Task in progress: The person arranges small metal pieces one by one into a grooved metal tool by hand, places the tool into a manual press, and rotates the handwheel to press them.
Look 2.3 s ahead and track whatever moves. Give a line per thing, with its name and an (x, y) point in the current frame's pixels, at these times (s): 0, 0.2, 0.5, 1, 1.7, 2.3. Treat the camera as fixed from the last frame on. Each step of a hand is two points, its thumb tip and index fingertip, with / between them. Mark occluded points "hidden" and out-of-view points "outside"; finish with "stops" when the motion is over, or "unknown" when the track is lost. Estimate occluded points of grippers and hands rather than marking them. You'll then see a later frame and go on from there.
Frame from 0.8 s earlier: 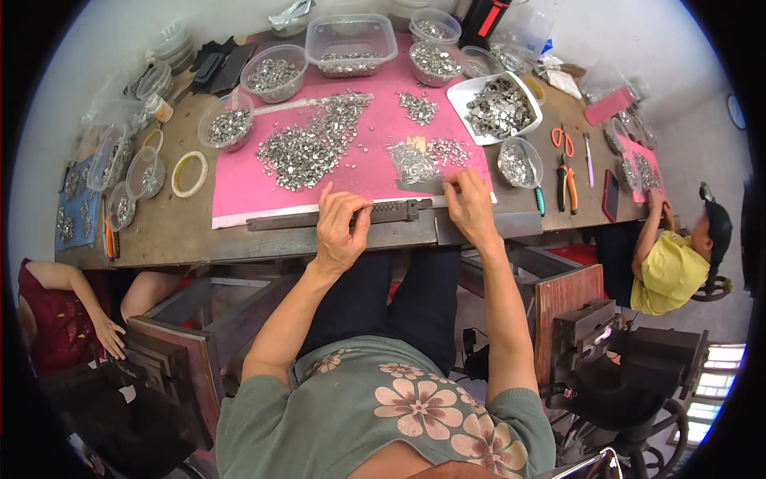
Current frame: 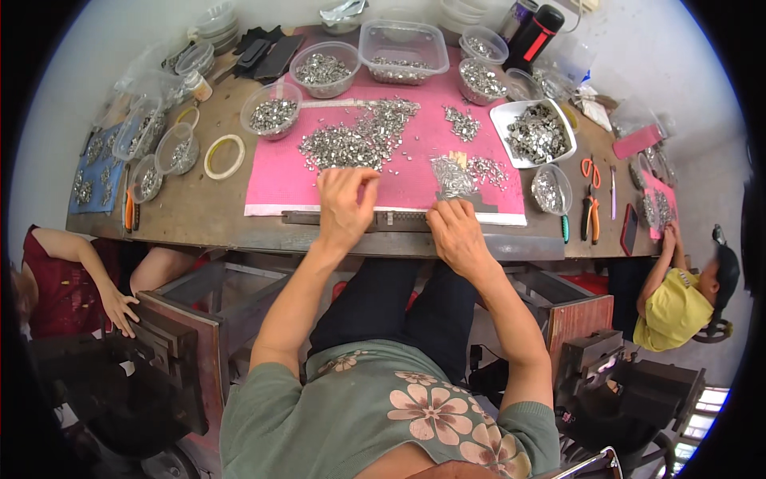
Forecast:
small silver metal piece: hidden hidden (398, 171) (403, 215) (382, 219) (382, 219)
small silver metal piece: hidden hidden hidden hidden (388, 166) (405, 212)
small silver metal piece: hidden hidden hidden hidden (364, 180) (376, 196)
left hand: (376, 183)/(375, 180) (371, 175)/(367, 171) (374, 173)/(370, 170) (369, 183)/(366, 181) (365, 190)/(363, 189) (371, 197)/(370, 193)
right hand: (430, 225)/(433, 218) (420, 200)/(423, 197) (394, 172)/(402, 169) (407, 217)/(410, 213) (390, 169)/(395, 167) (410, 211)/(412, 208)

